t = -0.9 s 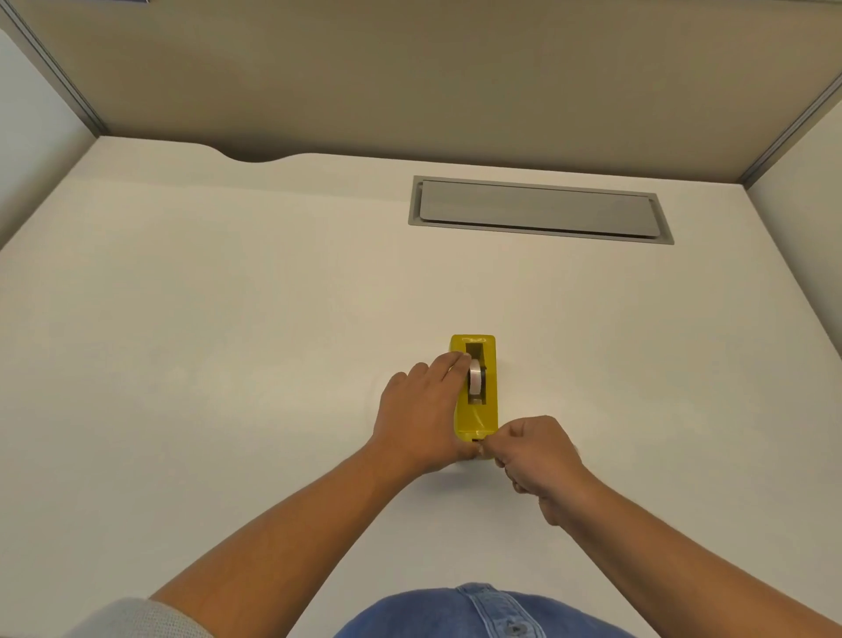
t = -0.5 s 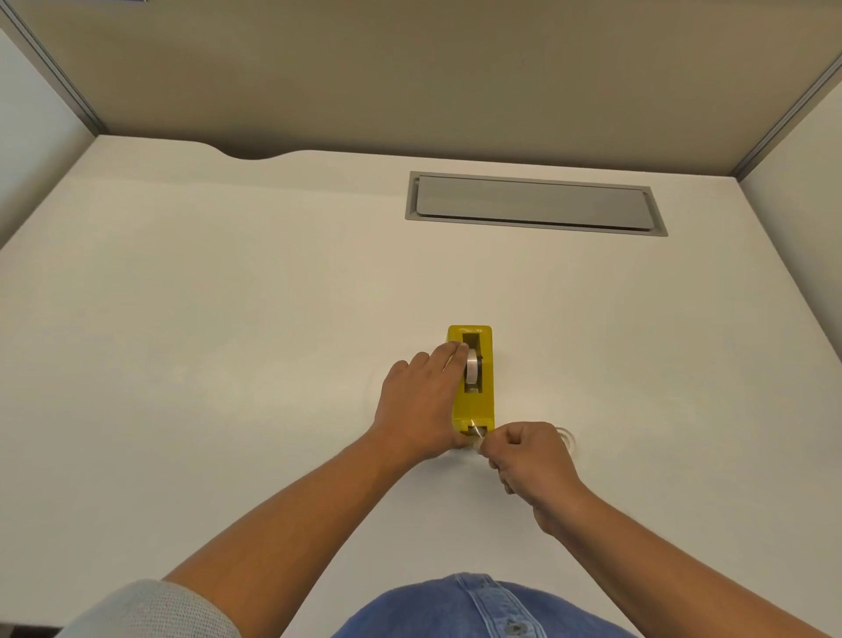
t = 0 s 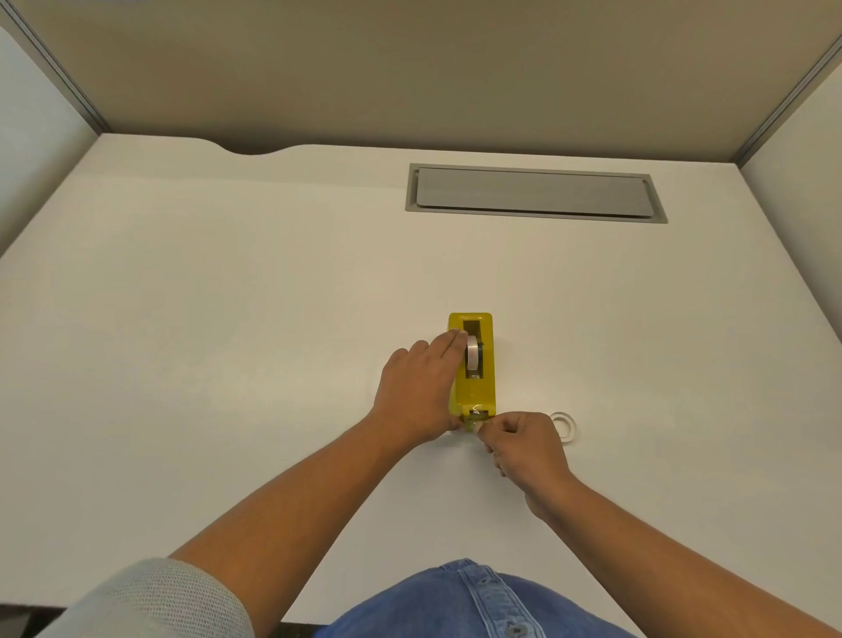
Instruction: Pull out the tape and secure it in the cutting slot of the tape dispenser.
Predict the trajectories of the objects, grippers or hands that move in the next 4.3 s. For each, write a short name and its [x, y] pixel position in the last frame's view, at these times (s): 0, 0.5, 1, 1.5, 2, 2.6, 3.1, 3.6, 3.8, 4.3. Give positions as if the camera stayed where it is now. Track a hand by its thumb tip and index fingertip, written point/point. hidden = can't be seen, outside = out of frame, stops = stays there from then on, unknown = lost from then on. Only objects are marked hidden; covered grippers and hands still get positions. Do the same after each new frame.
clear tape strip: [476, 424] [477, 422] [480, 424] [481, 424] [479, 421] [480, 433] [480, 436] [474, 424] [475, 424] [486, 443]
left hand: [475, 416]/[463, 325] [476, 416]/[462, 325] [472, 415]/[461, 326] [474, 417]/[462, 330] [458, 423]/[468, 409] [456, 426]/[466, 412] [459, 423]/[462, 416] [459, 426]/[460, 419] [456, 423]/[458, 415] [445, 421]/[447, 418]
right hand: [480, 425]/[476, 440] [478, 419]/[473, 432] [481, 425]/[476, 425] [483, 428]/[478, 420] [480, 425]/[476, 421] [481, 448]/[476, 433] [484, 441]/[482, 436] [476, 420]/[473, 429] [476, 421]/[471, 425] [488, 440]/[486, 440]

